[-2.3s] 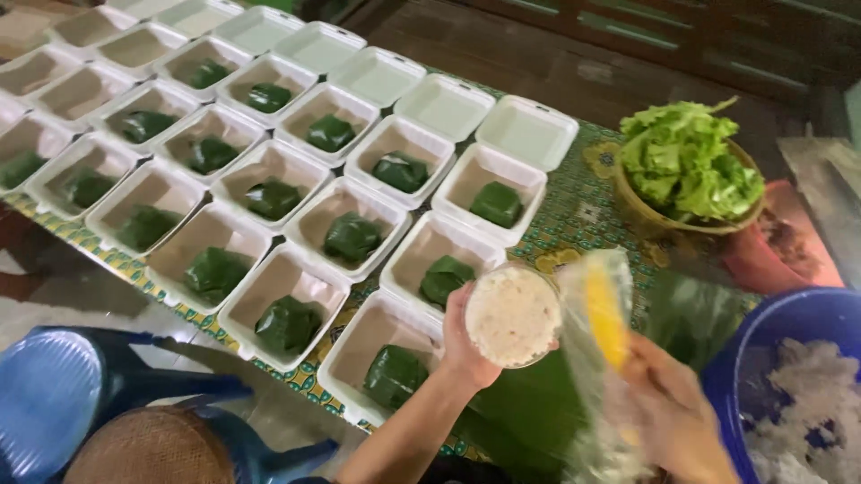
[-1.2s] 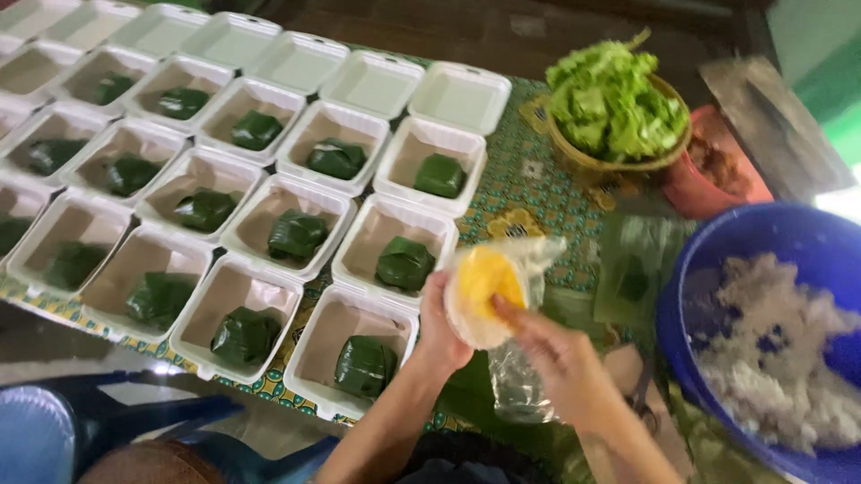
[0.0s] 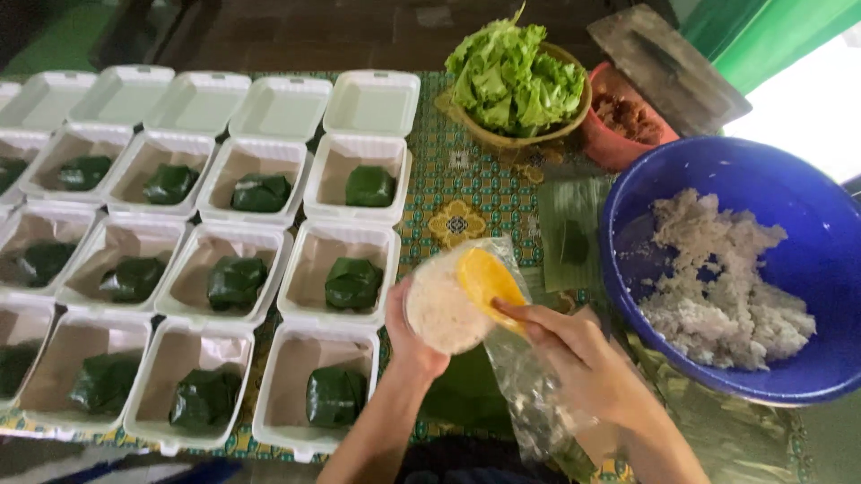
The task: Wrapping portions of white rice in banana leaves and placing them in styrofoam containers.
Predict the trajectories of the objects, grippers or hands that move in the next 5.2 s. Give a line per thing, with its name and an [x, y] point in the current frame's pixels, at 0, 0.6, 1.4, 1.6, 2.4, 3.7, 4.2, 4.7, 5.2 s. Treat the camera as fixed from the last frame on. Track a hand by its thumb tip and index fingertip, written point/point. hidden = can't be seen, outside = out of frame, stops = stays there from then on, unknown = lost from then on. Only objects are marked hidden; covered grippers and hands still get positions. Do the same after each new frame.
small clear cup mold: [449, 307] [444, 301] [489, 315] [522, 329] [474, 320] [665, 258] [647, 273] stops
yellow rice paddle covered in plastic: [494, 288] [565, 247] [643, 283] stops
molded portion of white rice: [448, 307] [447, 298] [487, 310] [519, 322] [467, 316] [476, 316] stops
banana leaf wrapper: [471, 366] [471, 366] [471, 366] [471, 366] [471, 366] [476, 307] [478, 328] [478, 328] [470, 320]
left hand: [404, 286]/[444, 268] [407, 279]/[441, 268] [448, 286]/[486, 278] [474, 317]/[486, 328] [460, 379]/[462, 378] [462, 358]/[457, 354] [457, 330]/[452, 323] [481, 364]/[487, 346] [485, 357]/[488, 337]
right hand: [534, 335]/[499, 301] [595, 292]/[612, 250] [485, 365]/[503, 277] [525, 366]/[519, 301] [480, 353]/[469, 286] [635, 264]/[710, 229] [504, 345]/[518, 350] [510, 308]/[519, 316] [495, 285]/[494, 283]

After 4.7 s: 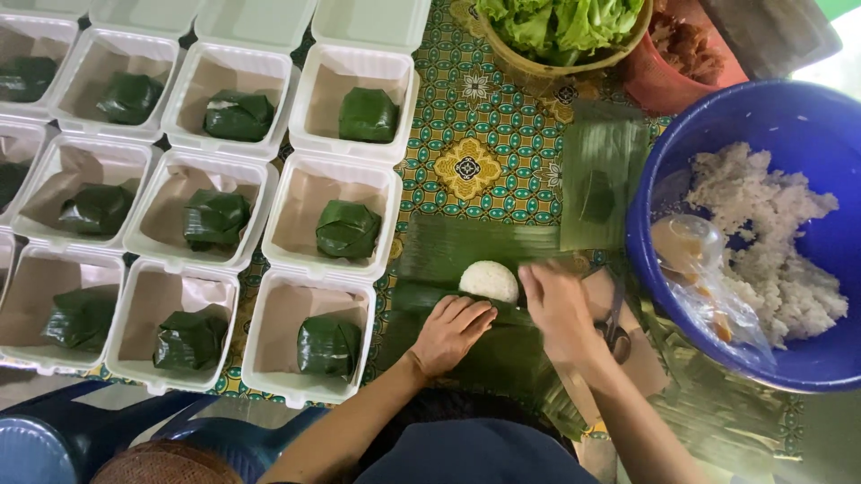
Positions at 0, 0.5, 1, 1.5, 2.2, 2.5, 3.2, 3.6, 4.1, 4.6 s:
banana leaf wrapper: [487, 296] [479, 284] [483, 277] [484, 280] [485, 278] [485, 278] [495, 281] [499, 284] [501, 288] [497, 278]
left hand: [486, 329]/[494, 312] [491, 322]/[496, 302] [486, 314]/[494, 293] [482, 312]/[476, 300] [477, 310]/[464, 279] [477, 301]/[460, 279] [490, 303]/[497, 283] [487, 306]/[497, 288] [484, 328]/[497, 284] [497, 301]/[502, 255]
right hand: [522, 272]/[531, 280] [507, 243]/[506, 241] [502, 299]/[494, 284] [505, 302]/[499, 290] [505, 303]/[501, 287] [504, 303]/[500, 287] [501, 314]/[501, 302] [500, 322]/[506, 303] [500, 323]/[507, 303] [508, 305]/[512, 262]

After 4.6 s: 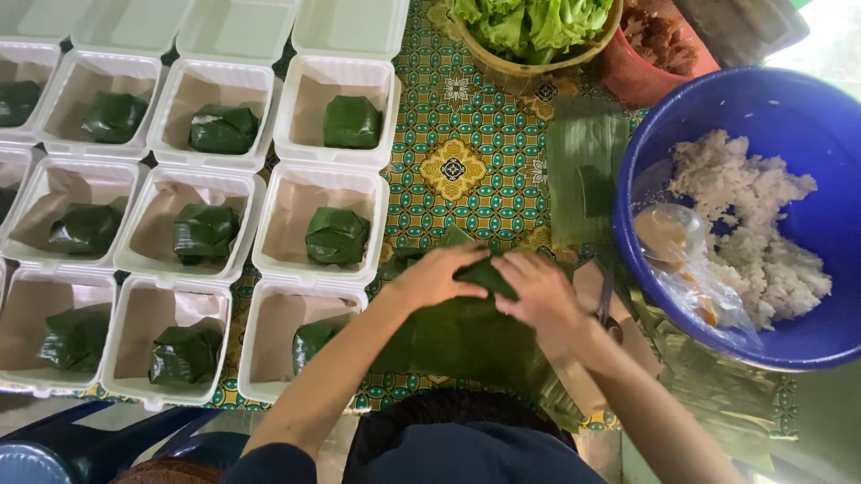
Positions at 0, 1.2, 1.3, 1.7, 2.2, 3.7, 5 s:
banana leaf wrapper: [484, 273] [473, 298] [476, 298] [470, 299] [468, 302] [470, 297] [473, 305]
left hand: [486, 296]/[489, 251] [465, 308]/[452, 289] [465, 306]/[451, 287] [455, 297]/[450, 267] [462, 330]/[439, 280] [430, 291]/[435, 274] [480, 341]/[442, 295]
right hand: [497, 299]/[499, 257] [487, 300]/[484, 283] [487, 297]/[491, 271] [489, 292]/[498, 275] [473, 333]/[503, 288] [526, 298]/[511, 273] [514, 328]/[508, 300]

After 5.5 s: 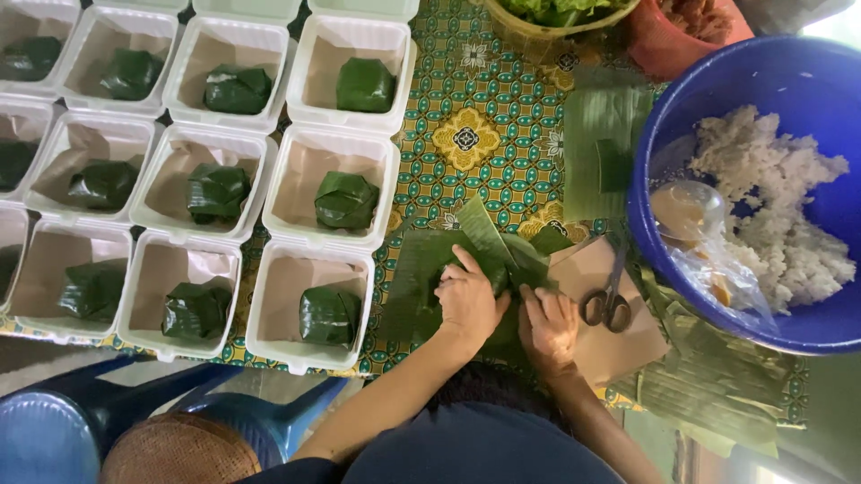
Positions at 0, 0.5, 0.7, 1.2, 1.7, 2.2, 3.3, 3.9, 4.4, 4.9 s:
banana leaf wrapper: [486, 276] [477, 282] [474, 276] [485, 255] [463, 274] [436, 277] [458, 275] [466, 286] [463, 279] [453, 279]
left hand: [508, 297]/[453, 246] [481, 321]/[433, 256] [466, 313]/[433, 255] [468, 288]/[450, 238] [412, 260]/[427, 242] [405, 281]/[416, 251] [442, 252]/[454, 254] [428, 242]/[457, 245] [426, 243]/[449, 249] [418, 245]/[437, 262]
right hand: [526, 303]/[525, 284] [480, 322]/[513, 272] [479, 311]/[506, 251] [484, 292]/[519, 234] [483, 325]/[474, 275] [457, 331]/[470, 270] [481, 284]/[503, 244] [496, 256]/[468, 246] [484, 252]/[462, 242] [462, 254]/[447, 233]

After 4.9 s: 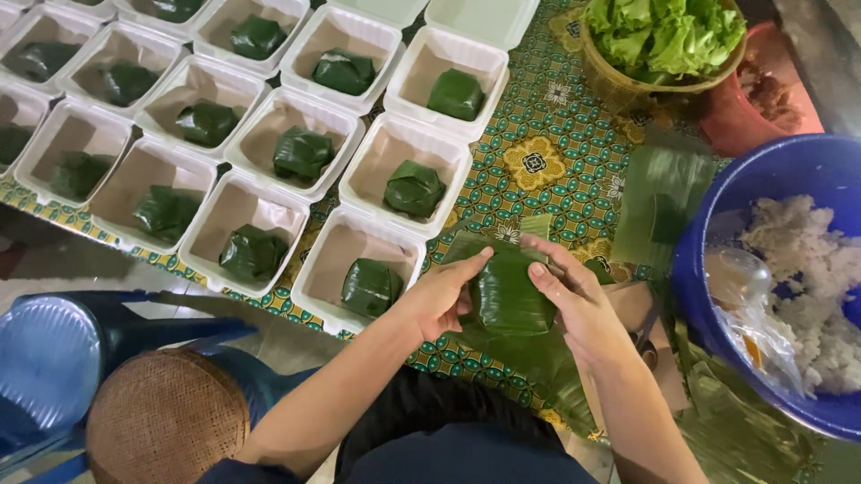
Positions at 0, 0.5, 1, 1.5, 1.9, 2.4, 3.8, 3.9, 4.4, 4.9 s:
banana leaf wrapper: [513, 290] [506, 280] [482, 300] [444, 292] [353, 272] [261, 252] [134, 172] [152, 176] [127, 134] outside
left hand: [487, 251]/[496, 273] [458, 298]/[461, 265] [439, 270]/[433, 263] [432, 289]/[431, 267] [332, 274]/[335, 242] [254, 255]/[253, 219] [129, 170]/[163, 159] [144, 171]/[177, 162] [114, 123]/[150, 131] outside/[12, 37]
right hand: [534, 268]/[520, 246] [529, 262]/[513, 245] [499, 279]/[481, 260] [458, 256]/[449, 238] [388, 260]/[386, 253] [284, 258]/[295, 233] [147, 166]/[165, 146] [170, 167]/[186, 153] [145, 116]/[166, 115] outside/[13, 29]

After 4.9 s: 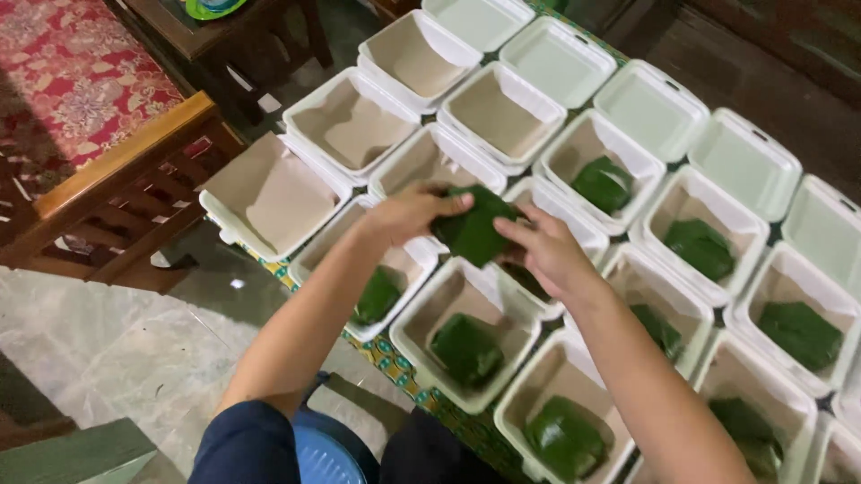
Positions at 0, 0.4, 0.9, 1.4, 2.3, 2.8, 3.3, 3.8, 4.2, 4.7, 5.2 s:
banana leaf wrapper: [475, 225] [435, 190] [435, 205] [442, 208] [438, 205] [428, 188] [428, 188] [428, 188] hidden hidden hidden
left hand: [468, 195]/[467, 199] [432, 166]/[427, 174] [436, 183]/[421, 188] [433, 195]/[417, 187] [432, 194]/[415, 180] [560, 296]/[559, 264] outside/[691, 468] outside outside outside outside
right hand: [503, 221]/[496, 208] [451, 184]/[450, 186] [446, 199]/[456, 203] [458, 201]/[467, 183] [568, 276]/[583, 256] [848, 482]/outside outside outside outside outside outside

